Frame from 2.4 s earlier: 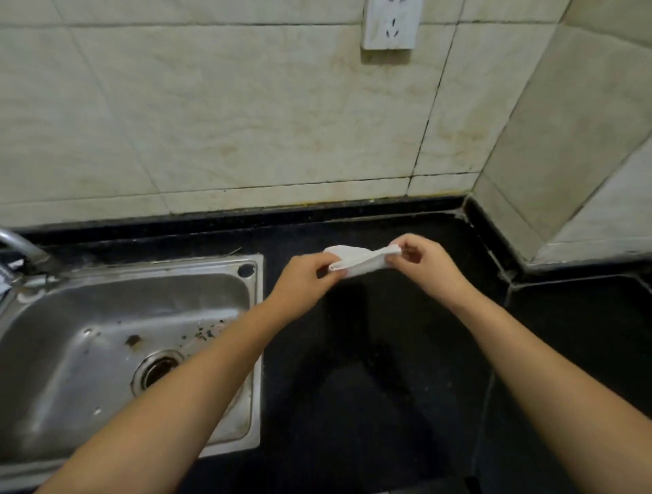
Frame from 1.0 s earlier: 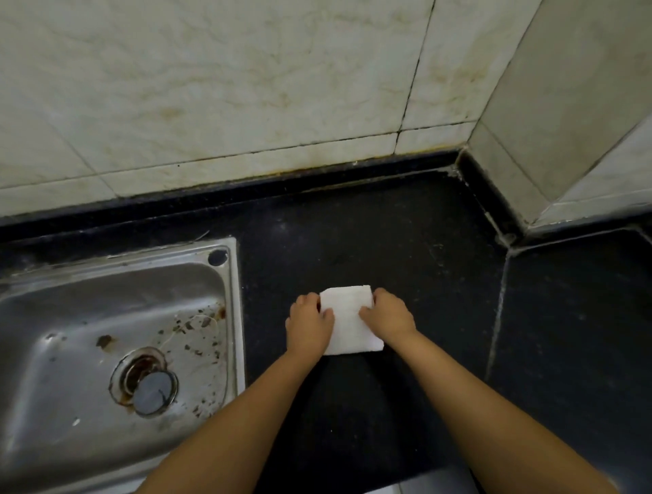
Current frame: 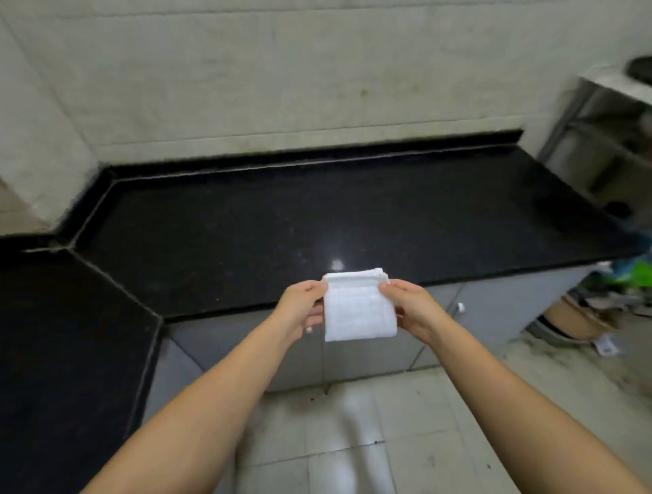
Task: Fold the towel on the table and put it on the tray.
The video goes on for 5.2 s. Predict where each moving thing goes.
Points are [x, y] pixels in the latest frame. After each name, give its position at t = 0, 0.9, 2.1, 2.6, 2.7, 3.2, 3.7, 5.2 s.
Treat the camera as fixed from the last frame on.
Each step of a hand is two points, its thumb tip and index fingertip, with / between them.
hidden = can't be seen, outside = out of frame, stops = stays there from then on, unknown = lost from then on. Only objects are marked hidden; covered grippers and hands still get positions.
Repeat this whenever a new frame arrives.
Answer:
white towel: [359, 306] outside outside outside hidden hidden hidden hidden
left hand: [326, 287]/[333, 291] outside outside outside/[649, 80] [633, 120]/[620, 123] outside outside unknown
right hand: [380, 287]/[373, 289] outside outside outside/[648, 61] [634, 104]/[614, 101] [524, 412]/[489, 406] outside unknown

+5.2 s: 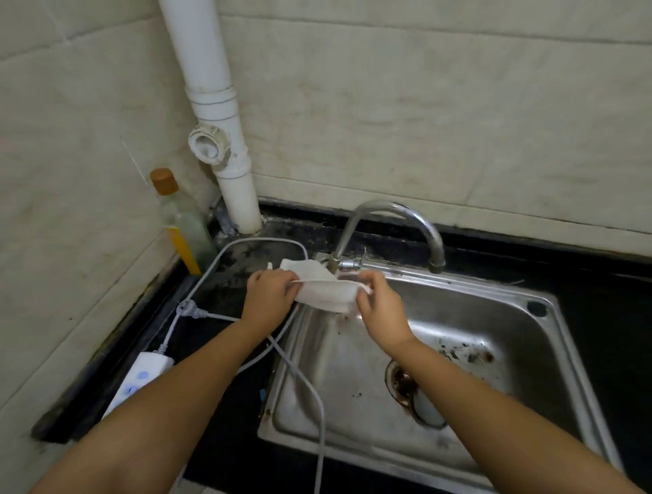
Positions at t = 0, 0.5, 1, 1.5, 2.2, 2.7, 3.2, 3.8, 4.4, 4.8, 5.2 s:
white towel: [323, 288] outside outside outside outside outside outside outside outside outside outside
left hand: [297, 282]/[296, 285] [644, 344]/[637, 352] outside outside outside/[651, 392] outside outside outside outside outside outside
right hand: [358, 288]/[357, 279] outside outside outside outside outside outside outside outside outside outside

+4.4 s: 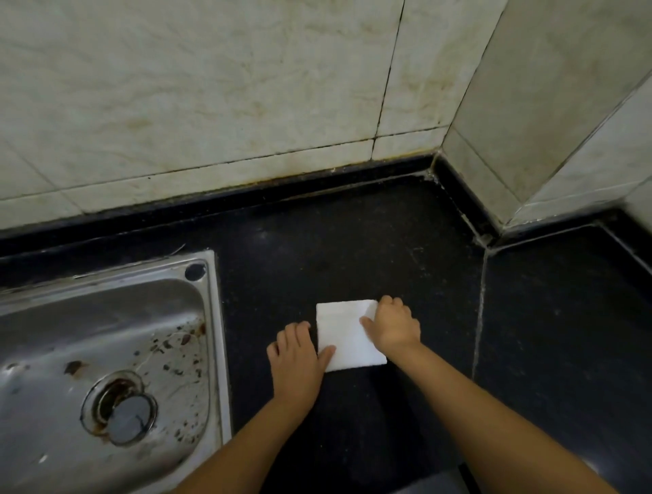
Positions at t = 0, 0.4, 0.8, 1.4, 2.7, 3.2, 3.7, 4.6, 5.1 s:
white towel: [348, 334] [351, 334] [389, 309] outside hidden hidden hidden hidden hidden
left hand: [330, 338]/[304, 316] [330, 321]/[319, 313] [361, 311]/[359, 302] outside/[538, 481] unknown
right hand: [363, 312]/[383, 301] [365, 317]/[375, 310] [410, 292]/[406, 289] outside unknown

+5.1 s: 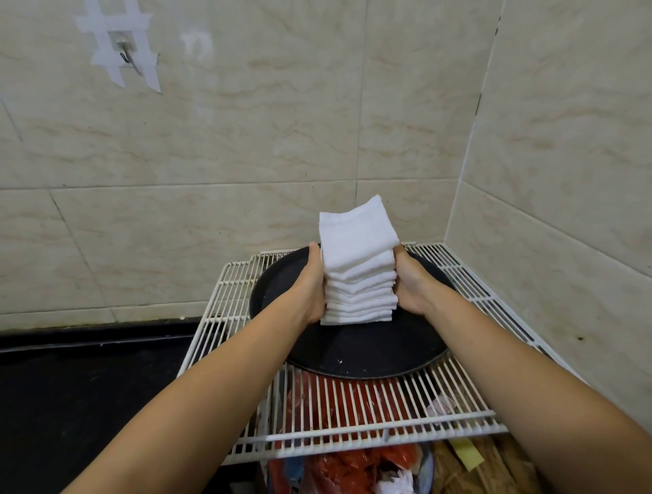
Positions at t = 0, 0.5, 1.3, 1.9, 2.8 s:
left hand: [315, 241]/[355, 264] [305, 227]/[339, 248] [335, 227]/[366, 247] [326, 225]/[360, 244] [315, 248]/[349, 263]
right hand: [385, 237]/[358, 258] [412, 272]/[404, 281] [384, 277]/[418, 289] [378, 279]/[410, 292] [390, 246]/[361, 266]

